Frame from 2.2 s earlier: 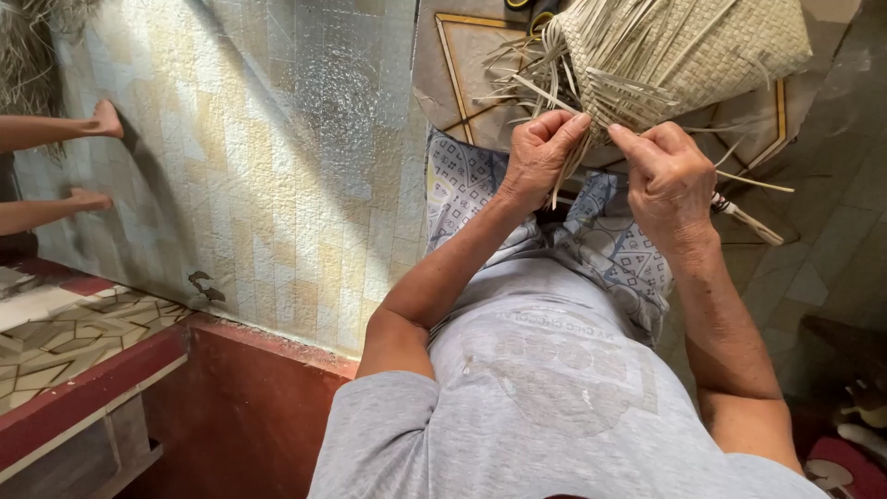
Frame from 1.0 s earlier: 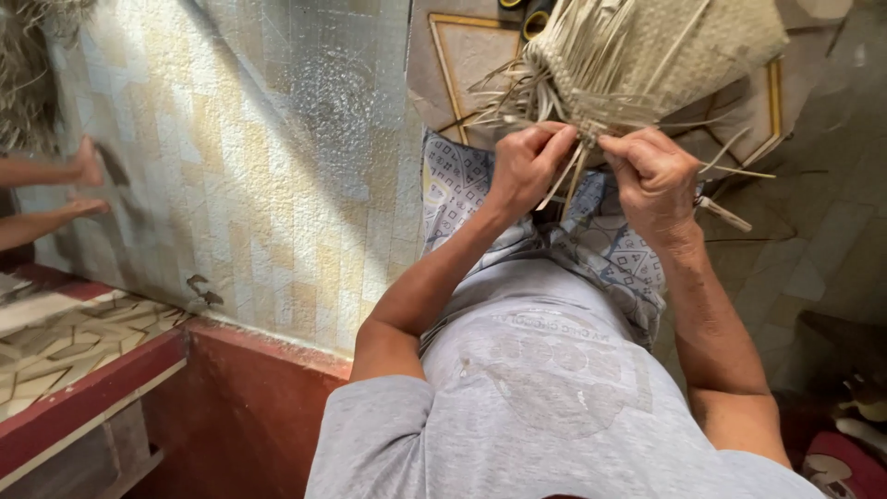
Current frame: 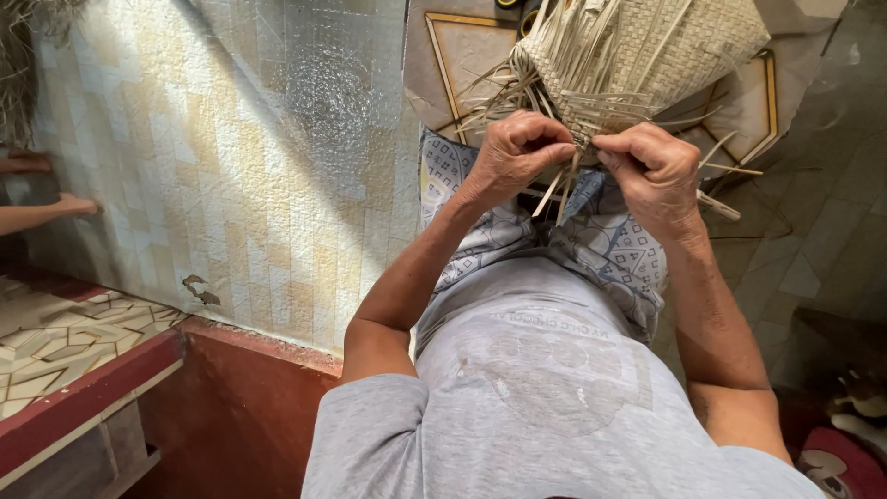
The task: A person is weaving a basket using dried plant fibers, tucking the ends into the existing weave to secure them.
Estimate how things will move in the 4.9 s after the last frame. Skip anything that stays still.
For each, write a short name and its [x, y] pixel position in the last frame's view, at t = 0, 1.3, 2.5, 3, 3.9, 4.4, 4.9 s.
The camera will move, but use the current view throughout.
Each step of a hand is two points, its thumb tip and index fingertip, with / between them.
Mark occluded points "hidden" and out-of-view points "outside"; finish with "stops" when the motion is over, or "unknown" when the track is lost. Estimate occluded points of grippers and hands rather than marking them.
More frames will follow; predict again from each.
woven straw basket: [635, 58] [627, 48] [617, 44] [620, 46] [615, 40] stops
wooden-handled weaving tool: [704, 198] [687, 209] [672, 221] [672, 226] [681, 201] [687, 186] [687, 190]
left hand: [574, 152]/[568, 145] [563, 140]/[561, 129] [557, 142]/[543, 119] [577, 136]/[563, 142] [553, 119]/[548, 136] [550, 128]/[545, 127] [549, 131]/[549, 133]
right hand: [599, 148]/[594, 142] [593, 145]/[574, 136] [599, 146]/[568, 123] [598, 151]/[578, 132] [645, 160]/[662, 132] [585, 130]/[563, 118] [586, 136]/[566, 124]

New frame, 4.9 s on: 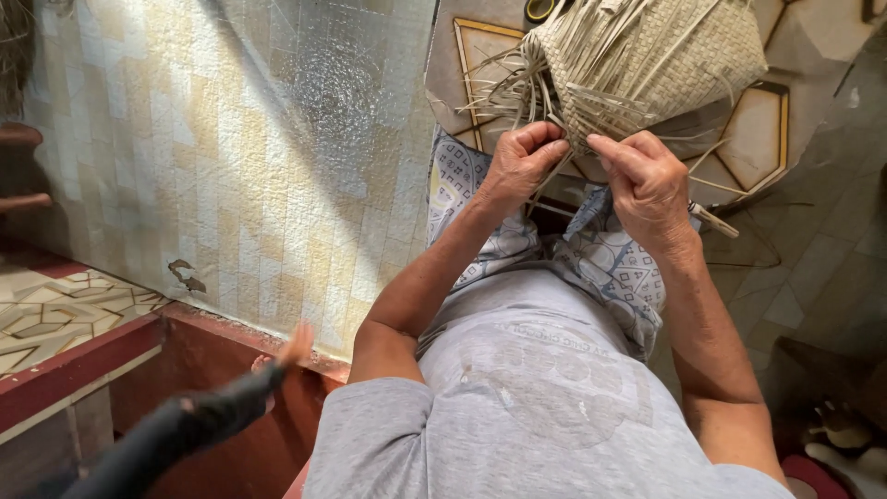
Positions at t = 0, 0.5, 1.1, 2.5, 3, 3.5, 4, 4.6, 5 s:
woven straw basket: [642, 64] [645, 67] [647, 61] [653, 63] [652, 62] [672, 49] [663, 59] [666, 66] [666, 66]
wooden-handled weaving tool: [701, 213] [709, 215] [727, 216] [734, 191] [703, 207] [717, 211] [722, 214] stops
left hand: [568, 145]/[568, 148] [571, 143]/[571, 148] [573, 150]/[576, 147] [571, 148]/[577, 150] [577, 151]/[574, 151] [570, 144]/[568, 139] [577, 151]/[599, 130] [587, 143]/[584, 125] [590, 155]/[599, 143]
right hand: [605, 154]/[587, 140] [606, 154]/[587, 140] [614, 158]/[583, 146] [610, 151]/[590, 148] [602, 143]/[590, 136] [618, 143]/[610, 134] [620, 154]/[611, 140] stops

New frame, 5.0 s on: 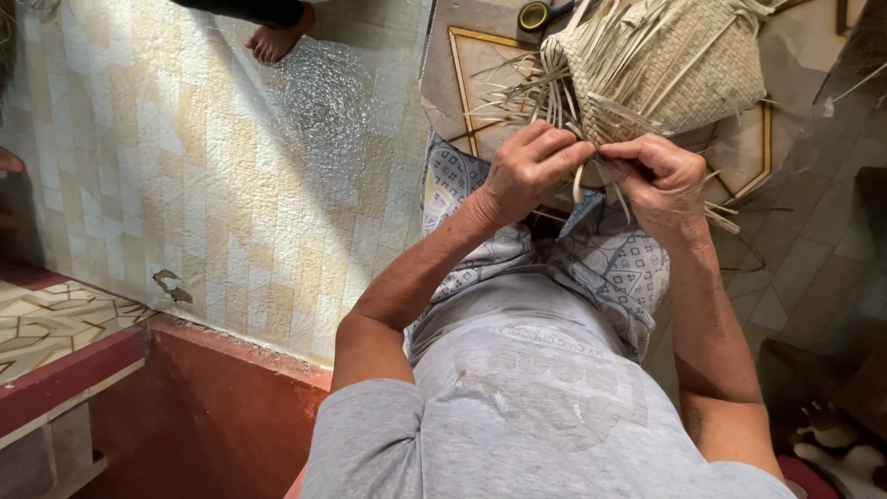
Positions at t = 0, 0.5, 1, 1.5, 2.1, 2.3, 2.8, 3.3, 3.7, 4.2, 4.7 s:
wooden-handled weaving tool: [712, 218] [711, 213] [707, 218] [706, 216] [698, 221] [694, 222] [694, 222] [693, 224] [695, 223] [691, 219] [693, 229]
left hand: [581, 158]/[590, 147] [585, 160]/[581, 157] [580, 153]/[577, 148] [581, 150]/[578, 140] [567, 135]/[552, 141] [564, 129]/[560, 160] [554, 131]/[565, 140] [560, 141]/[564, 139] [567, 154]/[571, 142] [576, 149]/[566, 139] [549, 134]/[552, 121]
right hand: [610, 161]/[603, 150] [604, 156]/[597, 146] [603, 158]/[601, 151] [597, 160]/[595, 153] [599, 157]/[587, 146] [596, 158]/[585, 145] [595, 155]/[586, 141] [593, 154]/[585, 140] [596, 151]/[587, 137] [603, 153]/[570, 135] [613, 165]/[578, 140]

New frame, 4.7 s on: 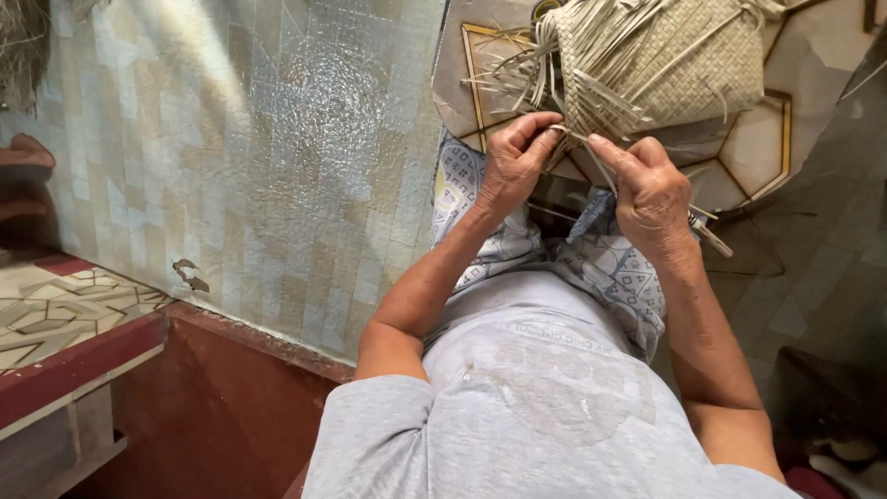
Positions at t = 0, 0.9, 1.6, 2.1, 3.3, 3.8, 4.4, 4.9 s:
woven straw basket: [651, 65] [654, 59] [655, 61] [668, 63] [677, 68] [663, 70] stops
wooden-handled weaving tool: [703, 230] [687, 227] [713, 263] [727, 269] [735, 236] [746, 238] [725, 225] [716, 221]
left hand: [558, 133]/[561, 120] [577, 130]/[570, 127] [581, 126]/[573, 129] [595, 158]/[586, 132] [589, 127]/[587, 142] [592, 141]/[590, 153] [582, 133]/[581, 148] [582, 133]/[589, 142]
right hand: [622, 164]/[587, 139] [611, 164]/[579, 141] [637, 197]/[603, 173] [650, 190]/[616, 165] [632, 158]/[613, 144] [632, 160]/[610, 149] [618, 155]/[603, 146] [613, 149]/[603, 145]

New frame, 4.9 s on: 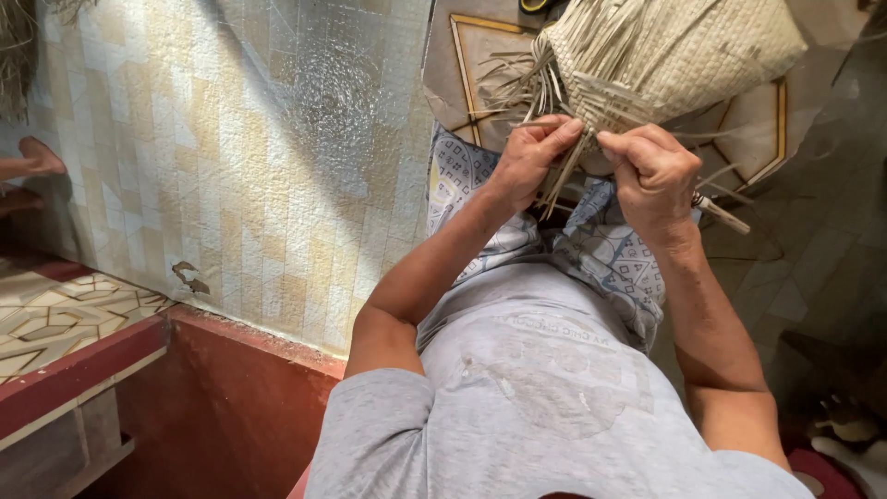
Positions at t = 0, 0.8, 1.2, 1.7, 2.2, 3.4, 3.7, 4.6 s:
woven straw basket: [661, 58] [657, 58] [654, 57] [649, 56] [645, 57] [638, 51] stops
wooden-handled weaving tool: [712, 209] [718, 209] [718, 210] [720, 206] [717, 208] [702, 221] [703, 218] [718, 230]
left hand: [576, 123]/[583, 132] [586, 144]/[589, 138] [584, 142]/[578, 137] [580, 143]/[579, 141] [580, 146]/[575, 139] [562, 135]/[563, 138] [578, 135]/[567, 141] [584, 135]/[559, 140]
right hand: [607, 139]/[597, 134] [613, 143]/[599, 137] [612, 142]/[602, 135] [606, 143]/[604, 138] [602, 148]/[599, 141] [604, 142]/[584, 128] [609, 149]/[576, 128] [629, 168]/[599, 150]

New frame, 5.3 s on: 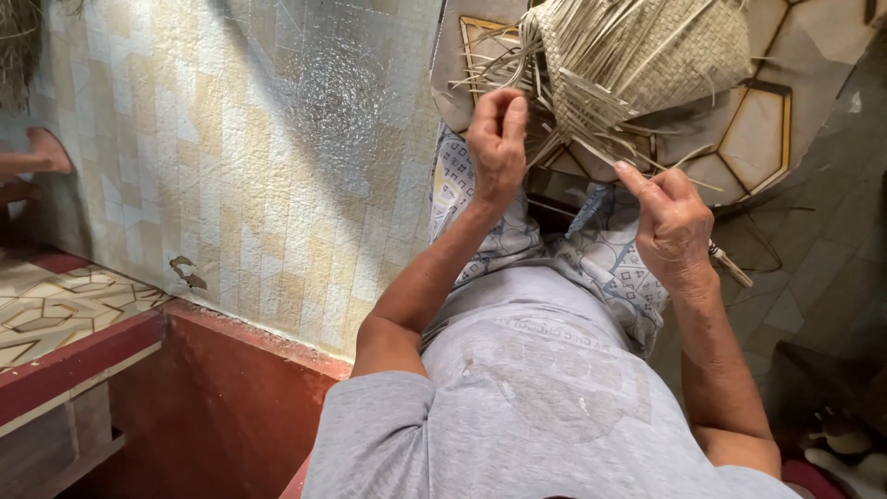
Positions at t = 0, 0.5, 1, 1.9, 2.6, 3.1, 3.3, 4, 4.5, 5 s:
woven straw basket: [636, 62] [638, 60] [668, 88] [676, 93] [676, 89] [677, 77] [680, 75] [684, 70] [705, 50] [687, 68]
wooden-handled weaving tool: [722, 258] [712, 255] [738, 225] hidden hidden hidden hidden hidden hidden hidden
left hand: [521, 106]/[521, 95] [578, 137]/[557, 130] [603, 147]/[594, 141] [511, 93]/[521, 46] [599, 157]/[579, 137] [599, 151]/[590, 141] [598, 146]/[586, 134] [584, 150]/[583, 135] [621, 130]/[625, 118] [621, 148]/[624, 130]
right hand: [645, 193]/[621, 165] [629, 190]/[599, 170] [624, 159]/[663, 106] [627, 167]/[649, 118] [635, 149]/[665, 110] [649, 144]/[653, 123] [644, 140]/[653, 116] [647, 148]/[653, 115] [693, 127]/[718, 86] [711, 139]/[698, 132]

